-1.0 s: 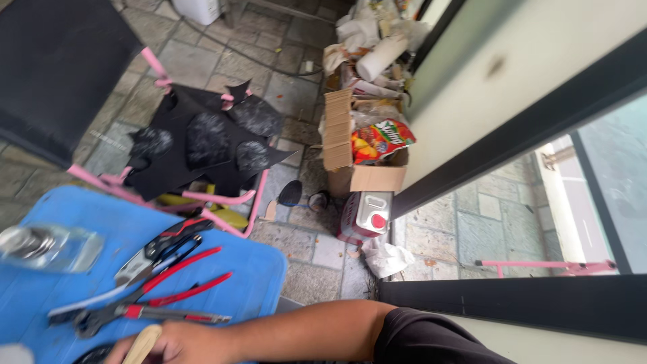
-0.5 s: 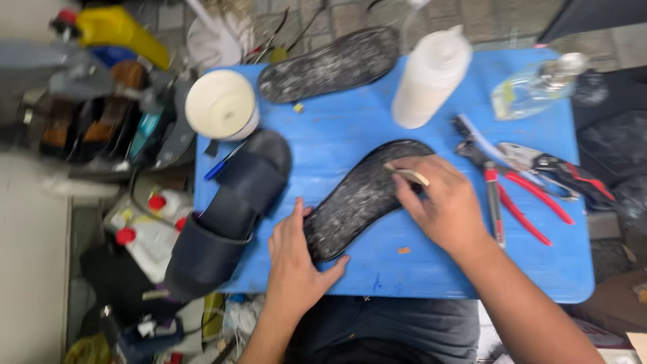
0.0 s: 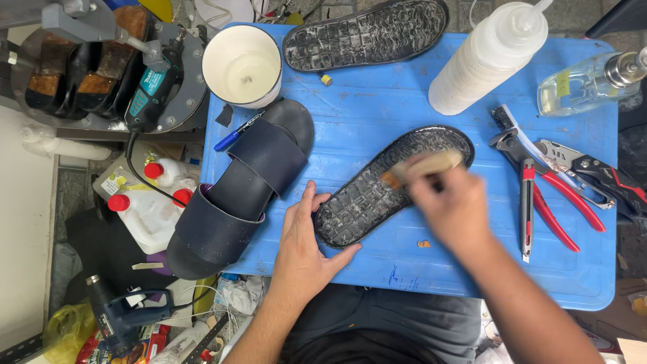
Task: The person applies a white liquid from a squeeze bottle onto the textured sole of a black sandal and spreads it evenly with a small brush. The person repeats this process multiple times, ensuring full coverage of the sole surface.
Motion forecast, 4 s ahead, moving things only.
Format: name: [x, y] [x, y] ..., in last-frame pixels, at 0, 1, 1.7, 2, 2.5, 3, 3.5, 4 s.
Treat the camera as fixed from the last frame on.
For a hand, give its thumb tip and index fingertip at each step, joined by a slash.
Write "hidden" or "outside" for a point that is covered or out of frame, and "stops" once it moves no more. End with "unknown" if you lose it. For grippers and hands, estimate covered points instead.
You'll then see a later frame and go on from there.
black textured sandal sole: [384, 186] [349, 184] [353, 176] [344, 178] [342, 176] [334, 171] [343, 167] [342, 169]
small wooden-handled brush: [423, 167] [392, 137] [492, 137] [480, 146] [476, 148] [434, 126] [448, 109] [474, 125]
white squeeze bottle: [485, 61] [485, 61] [485, 61] [485, 61] [485, 61] [485, 61] [446, 46] [455, 80]
left hand: [356, 248]/[305, 180] [335, 249]/[275, 189] [333, 248]/[249, 188] [328, 246]/[244, 186] [320, 249]/[255, 186] [331, 245]/[265, 200] [338, 255]/[275, 202] [340, 259]/[277, 202]
right hand: [407, 174]/[411, 169] [375, 148]/[380, 142] [506, 127]/[496, 123] [494, 139]/[485, 137] [487, 130]/[480, 141] [497, 59]/[399, 75] [489, 39]/[447, 36] [428, 106]/[476, 72]

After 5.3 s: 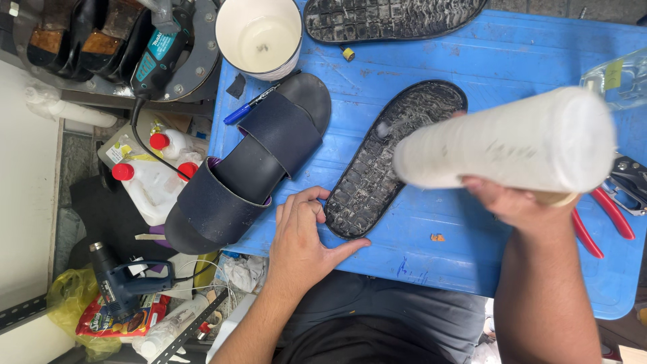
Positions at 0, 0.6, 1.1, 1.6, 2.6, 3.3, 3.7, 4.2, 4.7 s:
black textured sandal sole: [382, 157] [393, 158] [398, 165] [387, 171] [387, 163] [380, 167] stops
small wooden-handled brush: [551, 197] [580, 136] [517, 145] [506, 132] [416, 179] [410, 157] [439, 122] [407, 146] [392, 155]
white squeeze bottle: [503, 142] [567, 78] [535, 73] [555, 47] [542, 51] stops
left hand: [366, 245]/[321, 218] [364, 244]/[322, 217] [364, 254]/[323, 208] [362, 250]/[335, 181] [364, 249]/[331, 176] stops
right hand: [473, 180]/[525, 113] [565, 97]/[595, 83] [607, 77]/[536, 63] [574, 77]/[490, 75] [395, 186]/[394, 175] [402, 163]/[403, 149] [419, 133]/[419, 127] [385, 159]/[386, 151] [372, 167]/[376, 163]

